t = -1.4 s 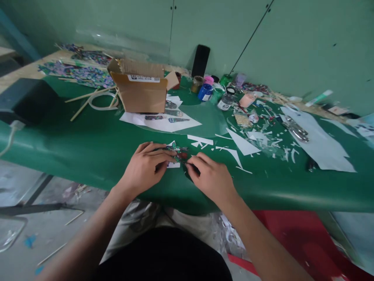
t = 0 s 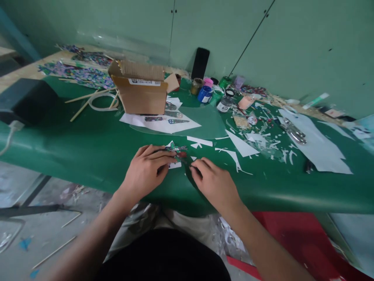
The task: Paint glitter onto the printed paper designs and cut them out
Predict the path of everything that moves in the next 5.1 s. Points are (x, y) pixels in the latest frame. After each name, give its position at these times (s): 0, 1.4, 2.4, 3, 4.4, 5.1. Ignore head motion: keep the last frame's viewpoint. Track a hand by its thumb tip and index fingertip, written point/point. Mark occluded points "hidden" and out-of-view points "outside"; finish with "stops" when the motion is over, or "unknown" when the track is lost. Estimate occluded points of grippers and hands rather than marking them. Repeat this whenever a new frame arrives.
small craft knife: (189, 165) (185, 161) hidden (182, 160) hidden (183, 159)
left hand: (168, 162)/(176, 162) (172, 165)/(179, 161) (169, 163)/(174, 160) (171, 167)/(177, 164) (160, 158)/(177, 164) (171, 167)/(178, 160)
right hand: (193, 167)/(192, 170) (189, 164)/(188, 166) (188, 169)/(182, 161) (189, 164)/(188, 165) (188, 167)/(187, 169) (189, 162)/(185, 161)

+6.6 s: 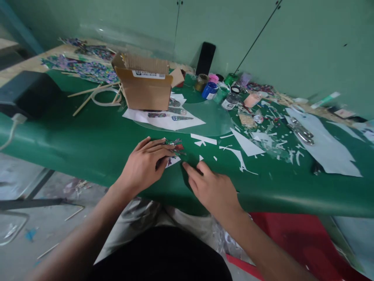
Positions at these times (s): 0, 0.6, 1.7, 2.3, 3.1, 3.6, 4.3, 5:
left hand: (167, 158)/(176, 156) (165, 157)/(174, 156) (168, 155)/(176, 154) (167, 155)/(176, 153) (172, 160)/(178, 154) stops
right hand: (193, 173)/(185, 163) (188, 172)/(180, 159) (187, 160)/(186, 162) (188, 158)/(187, 162) (192, 159)/(190, 162) (189, 159)/(187, 160) (190, 162)/(187, 161) (195, 168)/(192, 168)

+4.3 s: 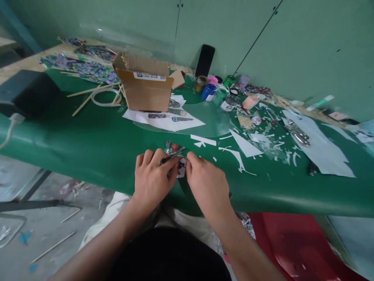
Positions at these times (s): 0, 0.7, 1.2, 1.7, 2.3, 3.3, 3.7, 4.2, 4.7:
colorful printed paper figure: (176, 155) (176, 155) (172, 155) (167, 154) (170, 154) stops
left hand: (176, 162)/(180, 158) (176, 162)/(180, 158) (165, 157)/(175, 153) (162, 157)/(171, 152) (165, 158)/(173, 153) stops
right hand: (191, 163)/(188, 162) (196, 168)/(193, 168) (187, 167)/(179, 159) (194, 165)/(187, 157) (185, 161)/(183, 163) (189, 165)/(187, 168) (183, 162)/(181, 163) (182, 162)/(180, 165) (186, 161)/(182, 162)

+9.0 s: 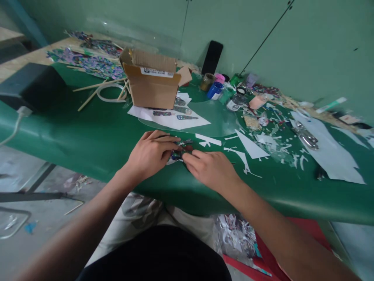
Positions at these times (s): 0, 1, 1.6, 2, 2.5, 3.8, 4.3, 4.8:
colorful printed paper figure: (180, 151) (180, 147) (180, 146) (179, 145) (179, 145) (178, 146) (186, 147) (188, 151)
left hand: (169, 148)/(181, 150) (175, 152)/(180, 148) (176, 153)/(180, 152) (174, 154)/(179, 153) (173, 154)/(180, 153) (177, 158)/(180, 154) (174, 152)/(182, 155) (175, 153)/(180, 154)
right hand: (189, 159)/(187, 160) (190, 153)/(187, 155) (190, 155)/(188, 157) (190, 156)/(188, 159) (196, 160)/(193, 161) (191, 151)/(190, 153) (199, 151)/(195, 151) (197, 161)/(198, 165)

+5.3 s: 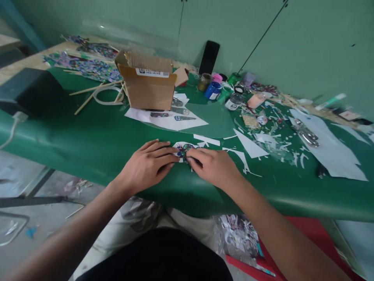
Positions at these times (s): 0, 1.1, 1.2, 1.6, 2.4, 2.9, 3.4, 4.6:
colorful printed paper figure: (182, 151) (183, 152) (183, 152) (183, 144) (177, 143) (177, 143) (177, 142) (172, 143)
left hand: (173, 162)/(180, 161) (171, 162)/(180, 161) (171, 162)/(180, 161) (171, 161)/(182, 156) (171, 166)/(181, 157) (172, 165)/(182, 156) (171, 165)/(182, 156) (178, 163)/(183, 153)
right hand: (191, 157)/(188, 159) (192, 157)/(189, 158) (193, 157)/(190, 158) (197, 153)/(196, 152) (190, 156)/(188, 155) (189, 156)/(187, 155) (194, 159)/(192, 160) (191, 153)/(189, 154)

